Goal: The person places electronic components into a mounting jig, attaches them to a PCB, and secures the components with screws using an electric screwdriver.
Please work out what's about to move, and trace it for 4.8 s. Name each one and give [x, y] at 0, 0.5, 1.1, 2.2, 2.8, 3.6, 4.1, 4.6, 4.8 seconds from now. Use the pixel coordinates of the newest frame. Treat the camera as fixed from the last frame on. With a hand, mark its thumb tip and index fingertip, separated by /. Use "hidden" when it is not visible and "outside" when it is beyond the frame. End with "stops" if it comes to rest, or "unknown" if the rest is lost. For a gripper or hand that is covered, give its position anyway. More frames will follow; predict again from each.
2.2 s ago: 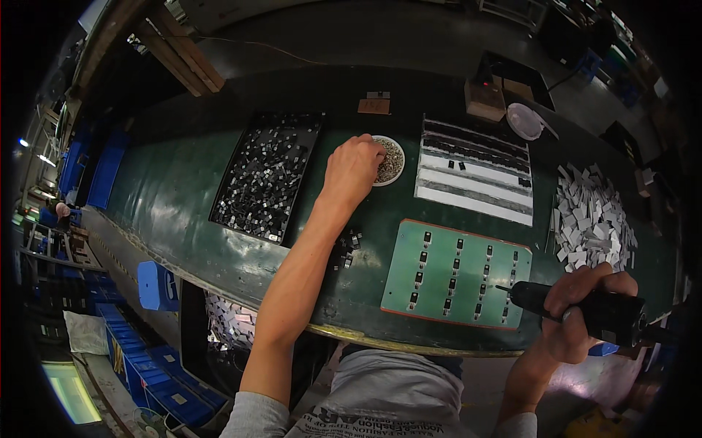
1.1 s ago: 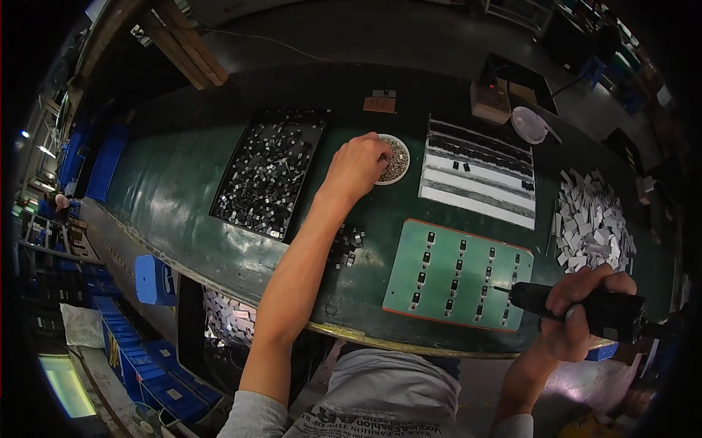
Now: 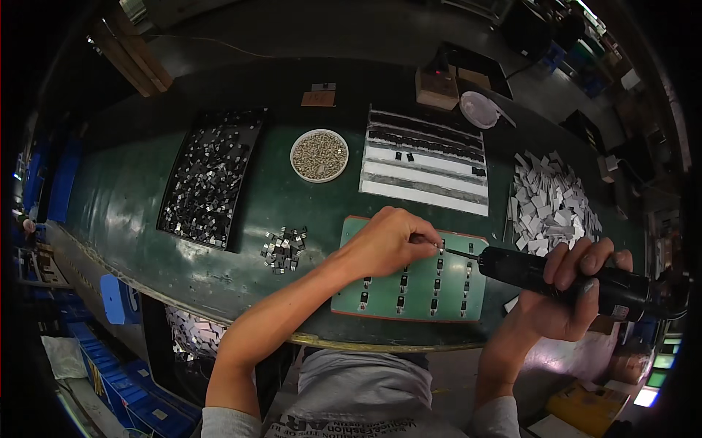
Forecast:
black electric screwdriver: [564, 280] [557, 279] [557, 286] [544, 310] [527, 320] [555, 301] stops
pinch of small silver screws: [440, 245] [437, 251] [436, 256] hidden hidden [437, 263] stops
left hand: [431, 251]/[438, 242] [432, 257]/[439, 248] [430, 262]/[437, 253] [432, 261]/[437, 254] [432, 262]/[438, 254] [433, 266]/[440, 259] stops
right hand: [589, 287]/[623, 246] [583, 294]/[618, 247] [580, 300]/[615, 253] [548, 320]/[588, 273] [496, 331]/[547, 290] [577, 324]/[615, 279] [563, 321]/[605, 276] [568, 322]/[607, 277] [571, 320]/[608, 273]

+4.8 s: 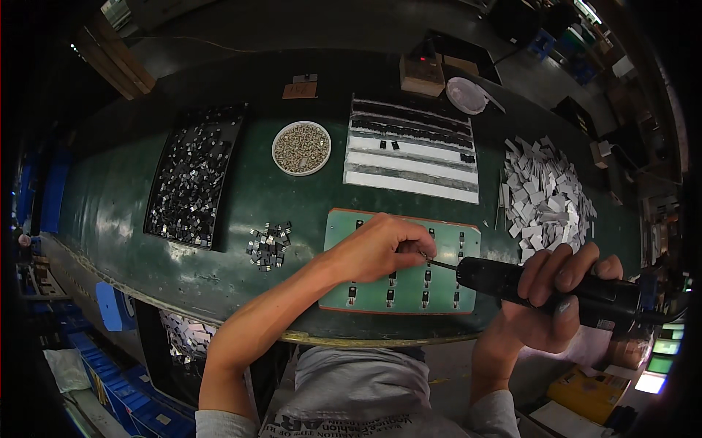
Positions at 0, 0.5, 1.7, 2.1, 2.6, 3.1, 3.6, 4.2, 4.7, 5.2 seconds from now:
black electric screwdriver: [548, 290] [559, 239] [550, 271] [544, 271] [551, 272] [550, 273] [557, 252] [551, 237] [558, 283] [552, 285]
left hand: [420, 263]/[432, 254] [421, 253]/[431, 244] [421, 255]/[430, 238] [421, 259]/[432, 240] [422, 258]/[434, 245] [422, 260]/[437, 247] [425, 258]/[422, 248] [421, 261]/[429, 251] [423, 264]/[429, 252] [426, 271]/[433, 257]
right hand: [568, 313]/[606, 262] [566, 226]/[596, 196] [575, 286]/[610, 235] [561, 284]/[601, 232] [571, 288]/[609, 237] [566, 286]/[604, 234] [562, 243]/[592, 209] [533, 221]/[567, 195] [582, 298]/[613, 249] [570, 301]/[607, 253]

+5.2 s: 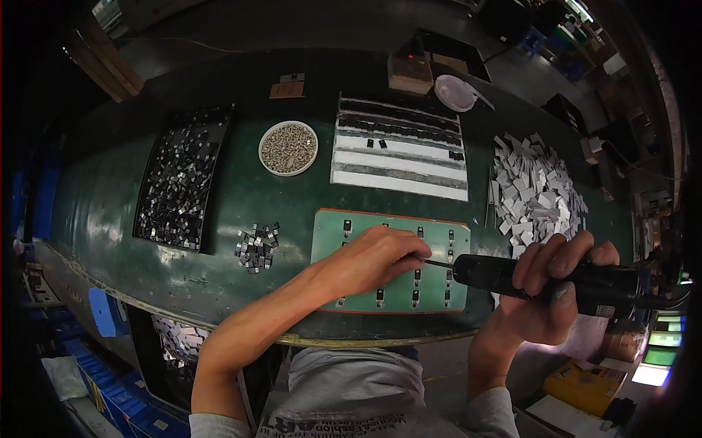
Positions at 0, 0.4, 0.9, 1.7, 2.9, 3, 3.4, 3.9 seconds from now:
black electric screwdriver: [545, 281] [549, 276] [539, 274] [543, 302] [541, 306] [544, 304] [563, 257] [525, 165]
left hand: [416, 269]/[423, 255] [416, 266]/[419, 252] [415, 268]/[421, 253] [412, 276]/[427, 258] [381, 259]/[395, 248] [382, 261]/[391, 253] [376, 264]/[374, 258] [378, 261]/[373, 257]
right hand: [564, 297]/[601, 248] [556, 270]/[585, 236] [523, 271]/[565, 238] [562, 318]/[597, 273] [530, 307]/[562, 274] [530, 305]/[565, 272] [560, 249]/[598, 217] [503, 174]/[530, 148]

